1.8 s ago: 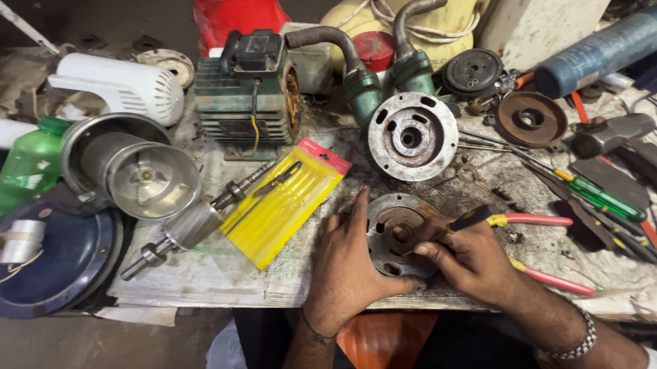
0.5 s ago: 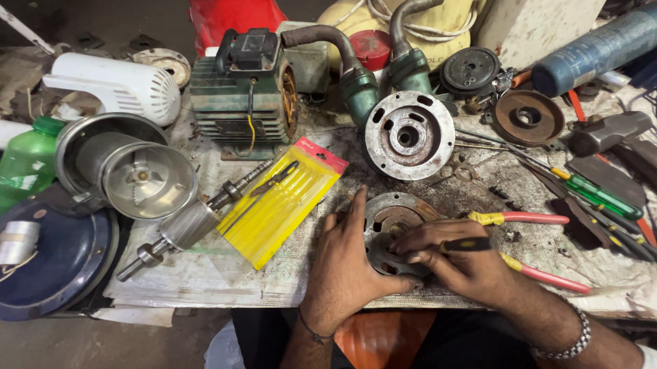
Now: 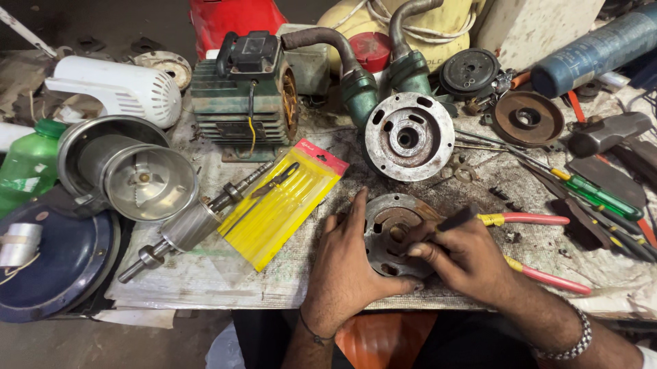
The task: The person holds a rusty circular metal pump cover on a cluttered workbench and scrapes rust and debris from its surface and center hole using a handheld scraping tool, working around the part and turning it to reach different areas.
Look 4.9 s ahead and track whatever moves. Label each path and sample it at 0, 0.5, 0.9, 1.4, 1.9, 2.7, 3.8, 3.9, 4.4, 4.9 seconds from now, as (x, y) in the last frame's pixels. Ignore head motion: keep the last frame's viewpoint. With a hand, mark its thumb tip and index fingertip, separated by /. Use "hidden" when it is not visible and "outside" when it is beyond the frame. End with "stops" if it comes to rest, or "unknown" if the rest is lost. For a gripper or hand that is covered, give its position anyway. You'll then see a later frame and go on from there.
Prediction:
black-handled needle file with yellow collar: (435, 231) (433, 239) (440, 238) (436, 247) (420, 255) (381, 234) (441, 222) (442, 228) (440, 221) (447, 221)
right hand: (414, 253)/(410, 244) (411, 255)/(407, 254) (411, 254)/(409, 247) (408, 258)/(402, 248) (404, 265)/(398, 257) (405, 254)/(383, 230) (418, 258)/(411, 244) (418, 253)/(415, 243) (414, 258)/(414, 245) (413, 258)/(404, 240)

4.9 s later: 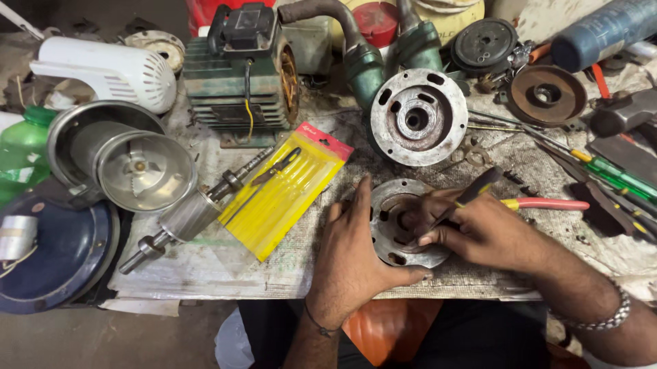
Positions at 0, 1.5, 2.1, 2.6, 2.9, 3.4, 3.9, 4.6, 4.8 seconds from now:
black-handled needle file with yellow collar: (456, 206) (440, 239) (441, 237) (438, 245) (437, 243) (434, 236) (442, 247) (446, 253) (435, 234)
right hand: (419, 244)/(410, 226) (419, 249)/(416, 241) (417, 248)/(418, 241) (421, 252)/(413, 245) (419, 251)/(412, 246) (418, 246)/(411, 243) (421, 252)/(407, 247) (425, 252)/(409, 247) (421, 248)/(413, 245)

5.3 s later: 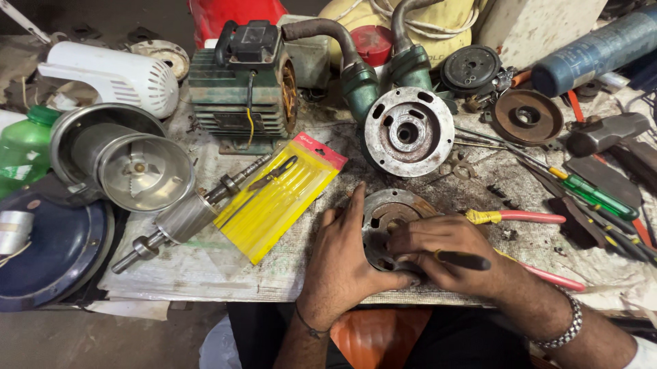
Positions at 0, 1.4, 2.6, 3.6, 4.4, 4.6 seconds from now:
black-handled needle file with yellow collar: (435, 256) (409, 242) (424, 248) (419, 253) (404, 245) (403, 245)
left hand: (407, 283)/(356, 185) (395, 282)/(353, 185) stops
right hand: (407, 258)/(398, 252) (402, 262)/(397, 242) (395, 255)/(399, 241) (394, 261)/(392, 255) stops

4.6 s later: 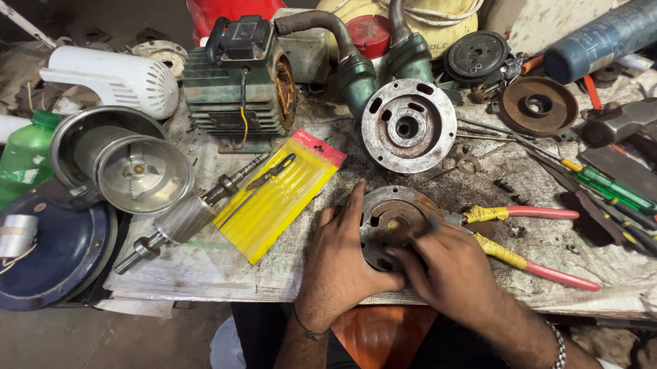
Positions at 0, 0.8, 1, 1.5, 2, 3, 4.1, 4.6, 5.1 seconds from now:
black-handled needle file with yellow collar: (409, 242) (420, 241) (424, 241) (452, 234) (524, 243) (488, 284) (497, 284) (448, 274) (448, 284)
left hand: (397, 280)/(356, 180) (404, 277)/(359, 176) (402, 281)/(359, 179) (409, 282)/(362, 176) (411, 295)/(364, 177) (415, 293)/(361, 176) (417, 292)/(364, 174) (406, 289)/(360, 176) (400, 288)/(357, 175)
right hand: (401, 259)/(400, 242) (409, 258)/(407, 243) (409, 256)/(407, 242) (418, 252)/(417, 241) (452, 237)/(468, 228) (450, 285)/(442, 275) (458, 271)/(456, 266) (426, 275)/(416, 265) (424, 270)/(416, 266)

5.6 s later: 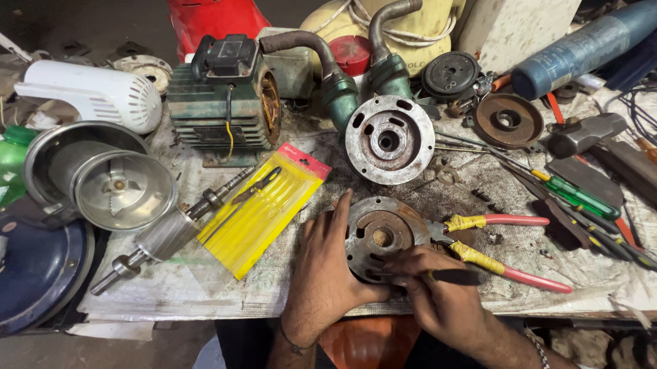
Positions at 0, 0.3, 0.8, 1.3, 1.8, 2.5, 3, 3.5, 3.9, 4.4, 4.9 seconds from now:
black-handled needle file with yellow collar: (428, 274) (445, 296) (467, 276) (494, 257) (494, 257) (484, 254) (484, 256) (477, 263) (573, 234) (503, 190) (503, 190)
left hand: (386, 294)/(346, 187) (388, 296)/(348, 186) (401, 294)/(351, 180) (409, 291)/(351, 187) (408, 288)/(351, 188) (406, 290)/(346, 191) (403, 290)/(346, 193) (404, 288)/(349, 198) (398, 288)/(339, 194) stops
right hand: (405, 277)/(403, 272) (410, 278)/(411, 280) (433, 267)/(429, 265) (453, 263)/(452, 260) (459, 260)/(457, 261) (447, 260)/(444, 260) (445, 259)/(440, 254) (442, 263)/(441, 261) (530, 228)/(520, 217) (573, 204)/(573, 196) (584, 234)/(574, 206)

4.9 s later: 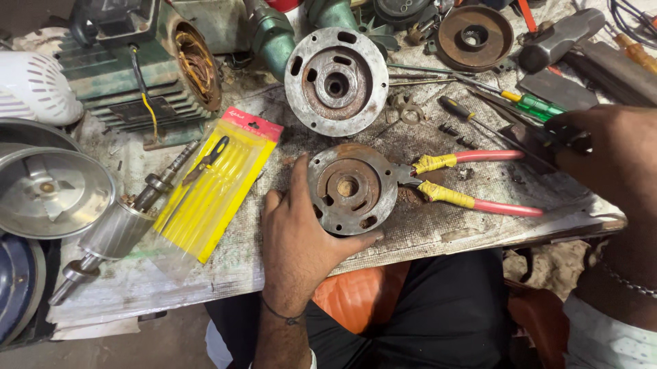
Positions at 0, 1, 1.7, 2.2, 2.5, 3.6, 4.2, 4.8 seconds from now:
thin black-handled needle file with yellow collar: (549, 136) (569, 129) (522, 153) (464, 178) (469, 172) (451, 160) (532, 88) (527, 91)
left hand: (377, 241)/(302, 153) (380, 238)/(304, 153) (379, 241)/(307, 150) (390, 238)/(348, 163) (384, 240)/(363, 173) (380, 239)/(367, 184) (380, 236)/(350, 165) (376, 238)/(347, 167)
right hand: (562, 152)/(552, 124) (557, 149)/(559, 129) (565, 149)/(568, 140) (497, 157)/(502, 135) (496, 159)/(505, 124) (419, 192)/(417, 174) (584, 105)/(588, 93) (545, 142)/(552, 126)

